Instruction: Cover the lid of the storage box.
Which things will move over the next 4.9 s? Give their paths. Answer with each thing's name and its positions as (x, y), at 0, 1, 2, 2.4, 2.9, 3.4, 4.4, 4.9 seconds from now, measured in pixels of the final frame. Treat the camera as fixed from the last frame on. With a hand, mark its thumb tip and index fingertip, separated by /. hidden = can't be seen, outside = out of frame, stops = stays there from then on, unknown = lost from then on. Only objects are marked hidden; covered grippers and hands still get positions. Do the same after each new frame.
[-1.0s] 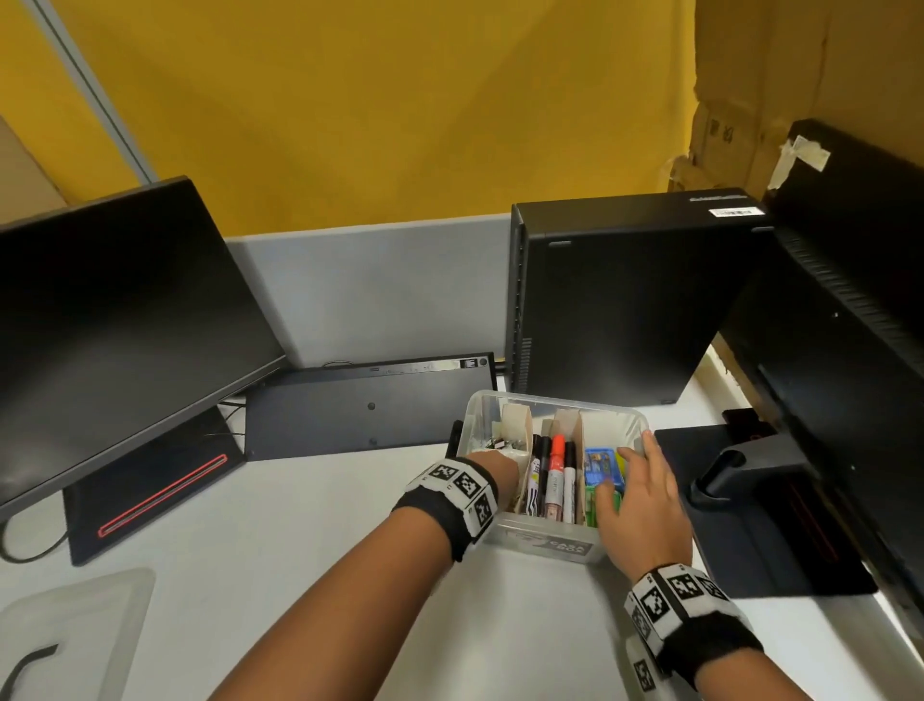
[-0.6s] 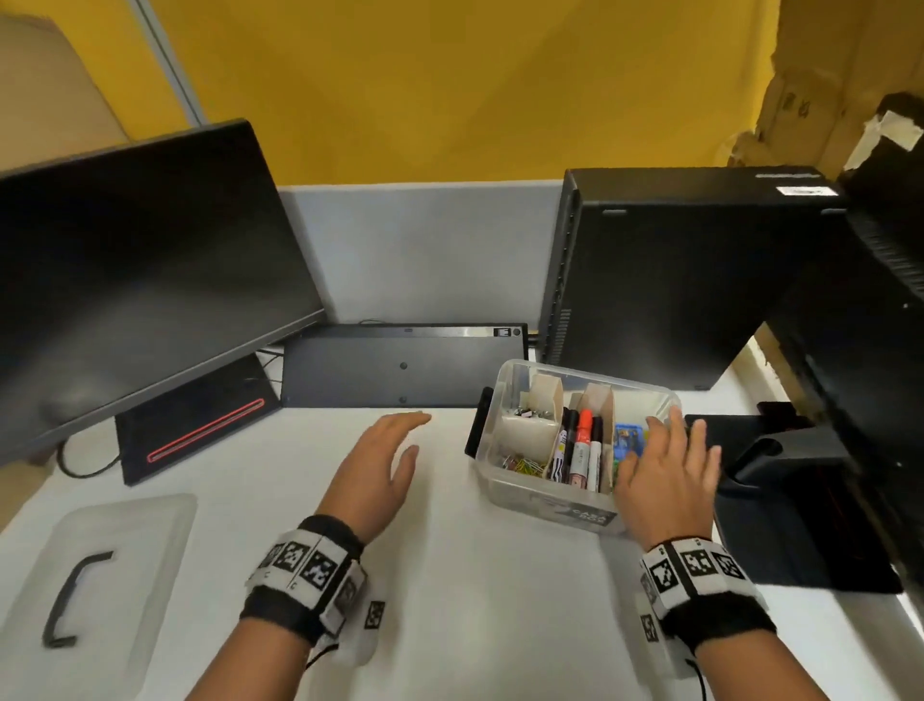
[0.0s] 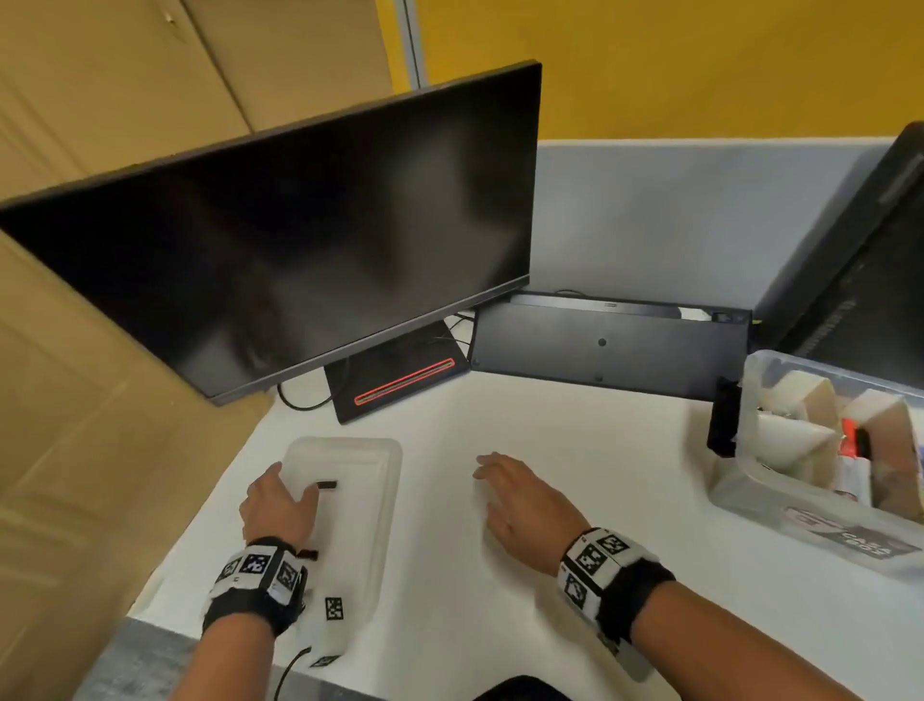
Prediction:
clear plastic lid with black handle: (332, 535) (341, 425) outside outside outside outside outside outside
clear storage box with stationery: (834, 463) (834, 463) (834, 463) (834, 463) (800, 476) (763, 458) stops
left hand: (315, 489)/(281, 469) (385, 379)/(388, 353) (779, 403)/(761, 335) (791, 427)/(791, 386) (754, 447)/(735, 399) (717, 405)/(636, 384) (761, 424)/(712, 379) (762, 425)/(714, 371)
right hand: (498, 499)/(480, 466) (472, 414)/(495, 366) outside outside outside (858, 430)/(916, 419) (852, 426)/outside (852, 419)/outside

